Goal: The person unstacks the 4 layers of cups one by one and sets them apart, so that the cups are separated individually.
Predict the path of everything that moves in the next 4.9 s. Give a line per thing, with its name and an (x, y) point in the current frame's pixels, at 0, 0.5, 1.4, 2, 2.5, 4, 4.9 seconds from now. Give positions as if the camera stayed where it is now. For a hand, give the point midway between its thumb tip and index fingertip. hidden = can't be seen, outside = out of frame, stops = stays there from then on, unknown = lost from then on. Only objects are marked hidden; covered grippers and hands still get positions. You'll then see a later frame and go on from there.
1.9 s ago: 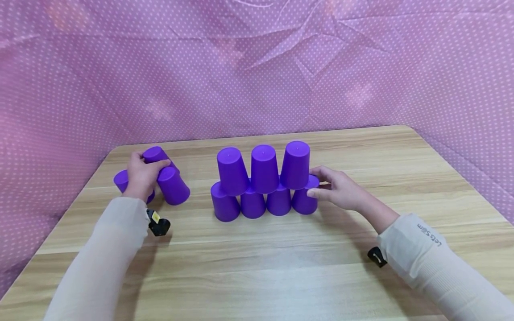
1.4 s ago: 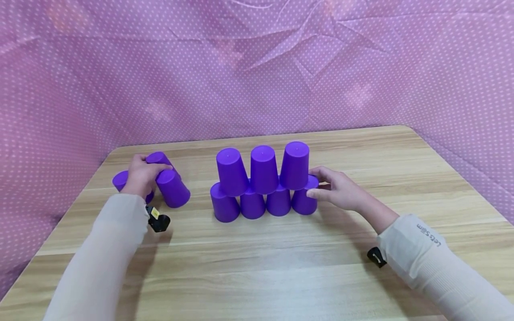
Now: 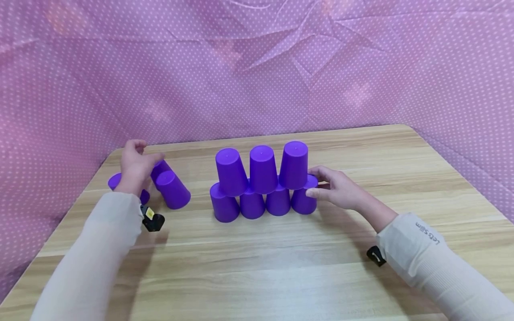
purple plastic cup: (231, 172) (231, 172) (231, 172) (232, 171) (231, 172) (198, 164) (165, 175)
left hand: (152, 148) (166, 124) (220, 143) (231, 156) (231, 158) (198, 148) (163, 159)

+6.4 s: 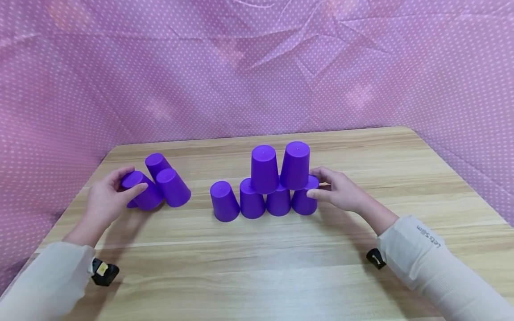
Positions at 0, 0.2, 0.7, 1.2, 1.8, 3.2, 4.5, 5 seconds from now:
left hand: (137, 174) (139, 174) (142, 176) (142, 176) (141, 176) (154, 144) (253, 157) (263, 160)

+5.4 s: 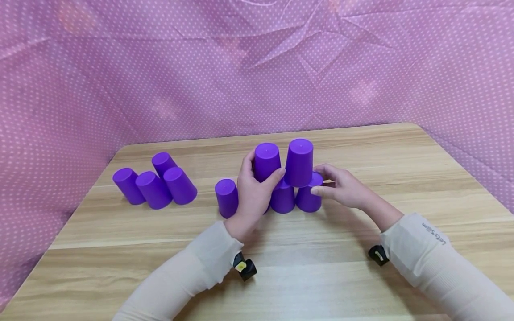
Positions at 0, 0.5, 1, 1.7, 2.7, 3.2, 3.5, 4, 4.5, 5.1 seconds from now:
purple plastic cup: (268, 166) (264, 166) (254, 163) (217, 161) (171, 182) (147, 197) (144, 202) (127, 209) stops
left hand: (269, 157) (265, 158) (255, 154) (216, 151) (168, 175) (144, 189) (139, 195) (121, 202) stops

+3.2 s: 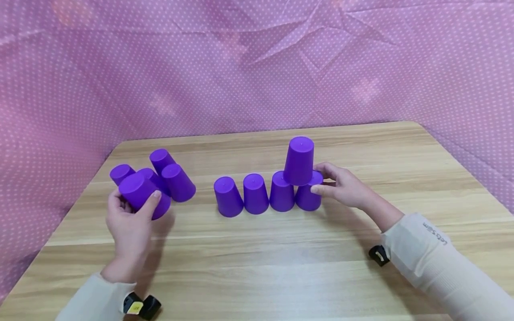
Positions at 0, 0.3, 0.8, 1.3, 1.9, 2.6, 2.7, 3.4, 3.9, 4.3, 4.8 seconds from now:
purple plastic cup: (145, 195) (141, 201) (124, 207) (124, 206) (124, 204) (127, 208) stops
left hand: (142, 187) (136, 192) (118, 199) (121, 198) (121, 196) (116, 189) (114, 188) (121, 175) (144, 168) (168, 166) (228, 164)

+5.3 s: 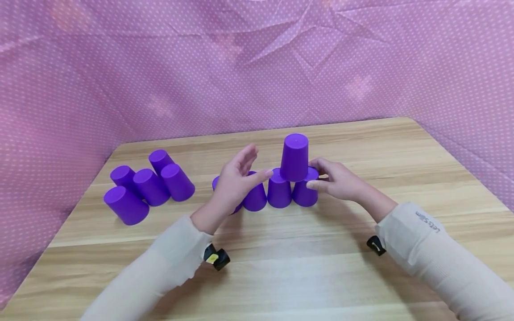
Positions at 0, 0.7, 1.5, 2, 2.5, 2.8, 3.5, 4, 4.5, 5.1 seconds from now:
purple plastic cup: (294, 158) (294, 158) (295, 157) (295, 157) (288, 154) (280, 152) (245, 146) (215, 148) (197, 150) (177, 169)
left hand: (260, 157) (283, 152) (292, 154) (291, 154) (286, 151) (277, 150) (242, 144) (212, 146) (195, 149) (175, 167)

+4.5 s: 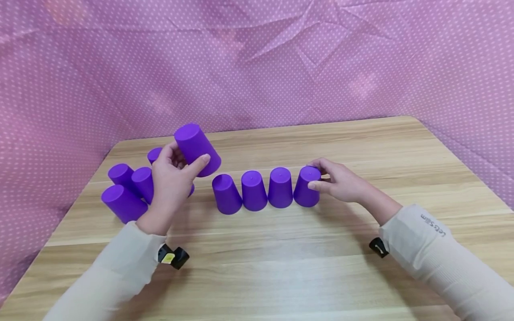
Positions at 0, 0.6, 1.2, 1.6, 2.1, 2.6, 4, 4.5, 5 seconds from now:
purple plastic cup: (198, 150) (177, 169) (160, 188) (157, 197) (154, 201) (153, 202) (150, 206) (149, 202) (149, 202)
left hand: (195, 148) (174, 167) (156, 185) (152, 194) (149, 198) (146, 199) (139, 198) (134, 186) (141, 177)

